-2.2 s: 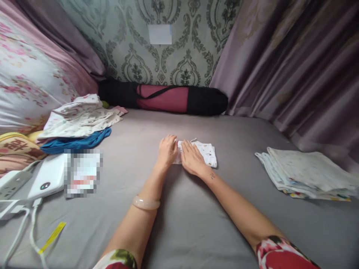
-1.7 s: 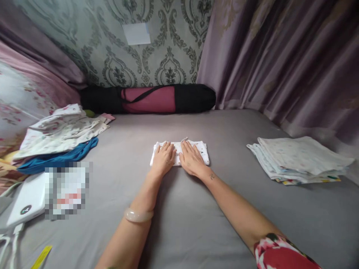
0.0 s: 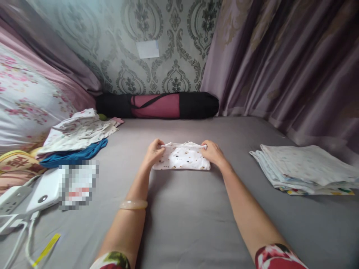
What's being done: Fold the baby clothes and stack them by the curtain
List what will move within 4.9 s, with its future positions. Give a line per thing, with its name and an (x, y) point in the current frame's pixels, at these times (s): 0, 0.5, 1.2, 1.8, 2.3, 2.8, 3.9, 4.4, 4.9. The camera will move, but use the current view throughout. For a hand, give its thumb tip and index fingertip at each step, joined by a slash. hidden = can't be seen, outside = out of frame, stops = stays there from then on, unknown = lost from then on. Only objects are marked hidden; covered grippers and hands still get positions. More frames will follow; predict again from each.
small white baby garment with dark speckled print: (182, 157) (183, 147) (183, 156) (182, 159) stops
left hand: (163, 149)/(165, 146) (158, 138)/(161, 136) (157, 161)/(162, 163) (175, 156)/(180, 150) (181, 157)/(178, 149) (175, 155)/(172, 149) (175, 155)/(169, 148) (170, 154)/(165, 147) (149, 140)/(156, 142)
right hand: (204, 149)/(201, 147) (207, 139)/(205, 138) (213, 161)/(204, 161) (186, 154)/(183, 145) (182, 159)/(181, 149) (177, 161)/(175, 152) (187, 156)/(190, 148) (194, 153)/(197, 147) (183, 153)/(183, 145)

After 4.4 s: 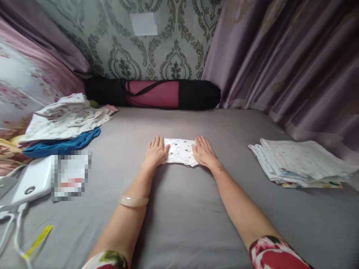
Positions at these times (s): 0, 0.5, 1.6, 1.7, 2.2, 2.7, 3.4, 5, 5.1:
small white baby garment with dark speckled print: (180, 151) (180, 151) (180, 151) (180, 151) (180, 151) (180, 151) (180, 151) (188, 148) (199, 147)
left hand: (169, 145)/(163, 138) (146, 130)/(153, 133) (142, 131)/(151, 133) (143, 130)/(152, 133) (157, 132)/(160, 133) (171, 146)/(171, 145) (171, 145)/(165, 139) (175, 135)/(172, 125) unknown
right hand: (193, 146)/(196, 139) (182, 145)/(183, 136) (153, 143)/(157, 135) (151, 144)/(156, 136) (167, 139)/(169, 131) (173, 145)/(175, 138) (190, 148)/(194, 141) (213, 149)/(215, 144) (226, 147)/(228, 141)

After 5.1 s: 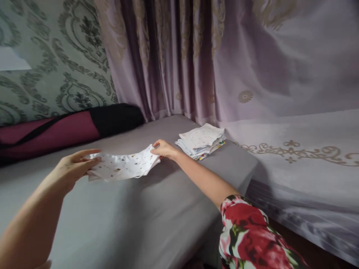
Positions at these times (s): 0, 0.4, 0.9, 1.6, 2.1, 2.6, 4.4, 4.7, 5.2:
small white baby garment with dark speckled print: (123, 166) (173, 140) (205, 130) (203, 133) (201, 136) (198, 136) hidden hidden hidden
right hand: (151, 153)/(151, 147) (193, 133)/(190, 131) (221, 124)/(215, 120) (220, 124)/(214, 122) (212, 125)/(209, 125) (206, 125)/(205, 127) (151, 159)/(147, 150) (96, 200)/(96, 187) (83, 205)/(87, 191)

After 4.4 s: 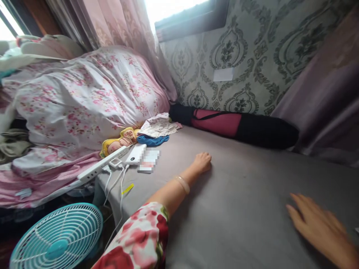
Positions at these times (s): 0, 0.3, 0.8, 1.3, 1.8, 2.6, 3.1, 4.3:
cream long-sleeved printed baby shirt: (161, 129) (161, 129) (161, 129) (161, 129) (169, 126) (208, 156) (240, 175) (240, 187)
left hand: (208, 162)/(209, 162) (202, 159)/(203, 160) (153, 135)/(155, 132) (148, 133)/(148, 134) (168, 117)/(170, 121) (238, 143)/(232, 148) (231, 157)/(237, 151) (243, 168)/(234, 173)
right hand: (291, 211)/(285, 192) (214, 185)/(216, 175) (208, 180)/(211, 172) (208, 180)/(210, 172) (208, 180)/(210, 172) (231, 164)/(237, 154) (277, 161)/(268, 167) (261, 172)/(257, 177)

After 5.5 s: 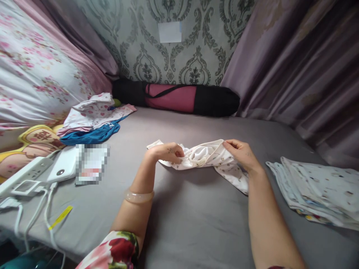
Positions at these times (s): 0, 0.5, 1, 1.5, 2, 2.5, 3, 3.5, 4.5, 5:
cream long-sleeved printed baby shirt: (202, 156) (199, 154) (201, 155) (200, 150) (189, 163) (203, 137) (203, 148) (197, 145) (196, 137) (199, 139)
left hand: (179, 163)/(184, 161) (174, 143)/(176, 144) (188, 136)/(184, 138) (176, 119)/(173, 118) (162, 83)/(157, 82) (174, 81)/(169, 83) (174, 95)/(170, 101) (170, 105)/(170, 110) (174, 93)/(172, 101) (157, 89)/(160, 94)
right hand: (223, 143)/(221, 144) (223, 143)/(221, 144) (224, 144)/(221, 145) (232, 133)/(227, 132) (245, 100)/(241, 103) (249, 91)/(244, 94) (247, 115)/(245, 119) (254, 128)/(242, 130) (245, 102)/(238, 110) (252, 102)/(243, 104)

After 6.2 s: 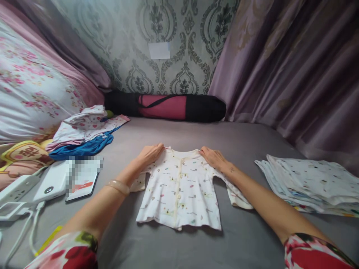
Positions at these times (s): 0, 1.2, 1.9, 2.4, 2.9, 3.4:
cream long-sleeved printed baby shirt: (179, 188) (180, 163) (180, 159) stops
left hand: (164, 149)/(161, 151) (170, 134)/(168, 135) (199, 147)/(202, 144) (204, 148)/(203, 142) stops
right hand: (200, 153)/(202, 154) (193, 136)/(193, 137) (216, 143)/(217, 149) unknown

